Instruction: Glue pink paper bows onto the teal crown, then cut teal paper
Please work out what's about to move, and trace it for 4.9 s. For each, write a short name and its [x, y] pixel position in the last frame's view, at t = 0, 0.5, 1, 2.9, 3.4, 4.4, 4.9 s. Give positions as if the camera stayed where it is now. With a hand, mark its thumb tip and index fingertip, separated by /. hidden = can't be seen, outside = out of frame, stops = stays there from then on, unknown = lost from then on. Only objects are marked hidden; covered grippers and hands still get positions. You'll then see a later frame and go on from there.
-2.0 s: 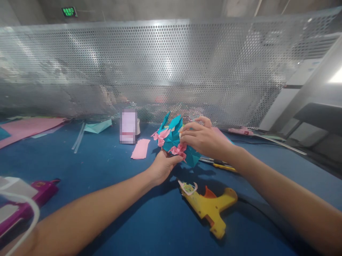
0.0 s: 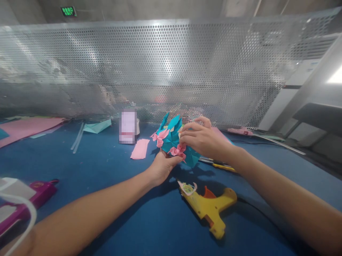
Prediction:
teal paper crown with pink bows: [175, 140] [175, 140] [175, 140] [181, 140] [185, 140] [189, 142] [189, 142]
yellow hot glue gun: [208, 207] [208, 207] [208, 207] [208, 207] [208, 207] [200, 179] [200, 181]
left hand: [187, 157]/[181, 149] [187, 158]/[181, 148] [188, 159]/[182, 147] [162, 138]/[167, 140] [164, 139]/[169, 138] [171, 141]/[180, 141] [172, 142]/[180, 141]

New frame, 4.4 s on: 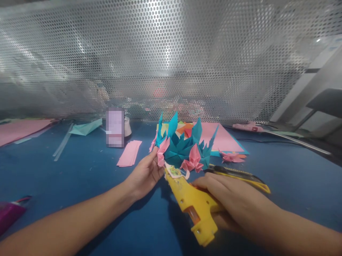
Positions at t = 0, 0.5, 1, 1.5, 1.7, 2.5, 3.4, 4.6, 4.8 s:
teal paper crown with pink bows: [182, 148] [183, 148] [183, 148] [183, 148] [184, 147] [157, 128] [172, 140] [169, 138] [161, 133]
yellow hot glue gun: [193, 203] [195, 202] [194, 202] [195, 200] [199, 200] [209, 209] [207, 199] [211, 205] [199, 209]
left hand: [159, 147]/[170, 147] [160, 148]/[170, 147] [161, 148]/[170, 147] [159, 146]/[169, 148] [159, 147]/[168, 148] [161, 156]/[145, 144] [160, 162]/[160, 155] [162, 158]/[161, 152] [161, 154]/[155, 143]
right hand: [208, 203]/[193, 192] [211, 204]/[200, 196] [216, 202]/[208, 201] [216, 202]/[198, 189] [217, 200]/[200, 185] [209, 211]/[205, 197] [203, 219]/[212, 207] [208, 210]/[201, 191] [203, 215]/[197, 193]

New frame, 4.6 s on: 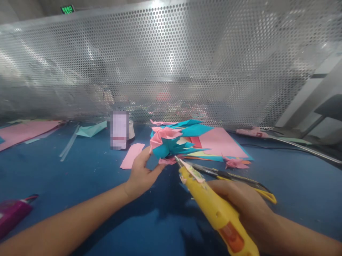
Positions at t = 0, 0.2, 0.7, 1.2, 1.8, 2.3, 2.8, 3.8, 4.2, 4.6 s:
teal paper crown with pink bows: [172, 142] [165, 137] [157, 133] [162, 137] [165, 137] [165, 139] stops
yellow hot glue gun: [215, 210] [202, 215] [195, 207] [198, 226] stops
left hand: [165, 162]/[164, 155] [164, 157]/[159, 147] [156, 144]/[147, 135] [160, 146]/[153, 141] [169, 153]/[163, 146] [171, 156]/[167, 148] [170, 156]/[167, 147] [161, 147]/[162, 148] stops
right hand: [211, 215]/[204, 195] [207, 221]/[200, 198] [213, 215]/[201, 201] [221, 239]/[205, 222] [170, 153]/[176, 148] [172, 154]/[175, 147] [175, 153]/[175, 150] [172, 151]/[175, 149] stops

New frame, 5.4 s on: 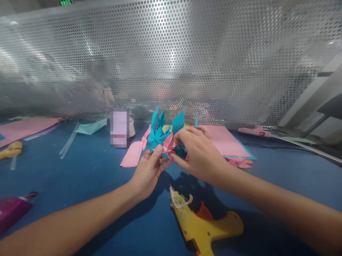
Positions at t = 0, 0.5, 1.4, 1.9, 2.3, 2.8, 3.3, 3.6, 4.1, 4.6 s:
yellow hot glue gun: [200, 226] [200, 226] [200, 226] [200, 226] [200, 226] [200, 226] [199, 222] [202, 188] [206, 174] [203, 178]
left hand: [162, 146]/[162, 148] [163, 146]/[163, 147] [162, 147]/[160, 146] [156, 141]/[156, 142] [175, 158]/[175, 150] [165, 148]/[166, 149] [163, 148]/[162, 148] [164, 148]/[164, 147] [165, 148]/[163, 152] [167, 149]/[164, 154]
right hand: [173, 151]/[176, 147] [174, 150]/[177, 147] [202, 115]/[199, 106] [199, 132]/[196, 132] [194, 131]/[190, 127] [225, 237]/[197, 193] [226, 231]/[204, 220] [210, 201]/[199, 187] [205, 188]/[200, 181] [204, 189]/[205, 190]

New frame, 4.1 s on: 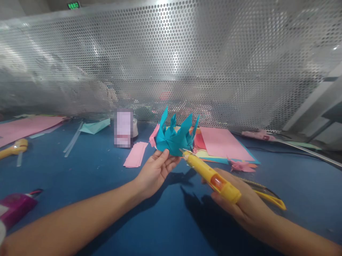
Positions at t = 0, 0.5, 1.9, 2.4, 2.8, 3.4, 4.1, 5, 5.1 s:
yellow hot glue gun: [212, 176] [208, 181] [216, 174] [212, 181] [212, 179] [212, 181] [214, 171] [220, 170] [221, 170]
right hand: [210, 190]/[205, 184] [209, 192]/[210, 193] [212, 186]/[216, 189] [212, 191]/[215, 192] [215, 190]/[209, 183] [212, 191]/[214, 192] [212, 185]/[207, 190] [216, 182]/[217, 189] [217, 182]/[217, 188]

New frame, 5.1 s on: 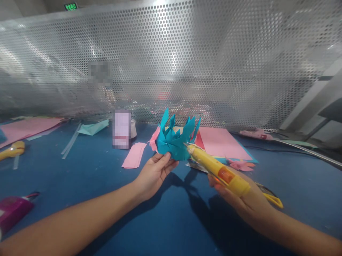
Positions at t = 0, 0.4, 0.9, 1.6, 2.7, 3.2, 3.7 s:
teal paper crown with pink bows: [175, 141] [172, 139] [171, 138] [170, 138] [166, 136] stops
yellow hot glue gun: [218, 170] [215, 173] [208, 178] [207, 188] [205, 208] stops
left hand: [171, 153]/[169, 155] [170, 152]/[170, 152] [169, 151]/[168, 153] [167, 149]/[166, 153] [159, 148]/[159, 152] stops
right hand: [214, 182]/[215, 187] [211, 185]/[214, 190] [206, 188]/[214, 196] [205, 196]/[204, 192] [280, 139]/[278, 140] [271, 140]/[270, 144] [267, 141]/[269, 146]

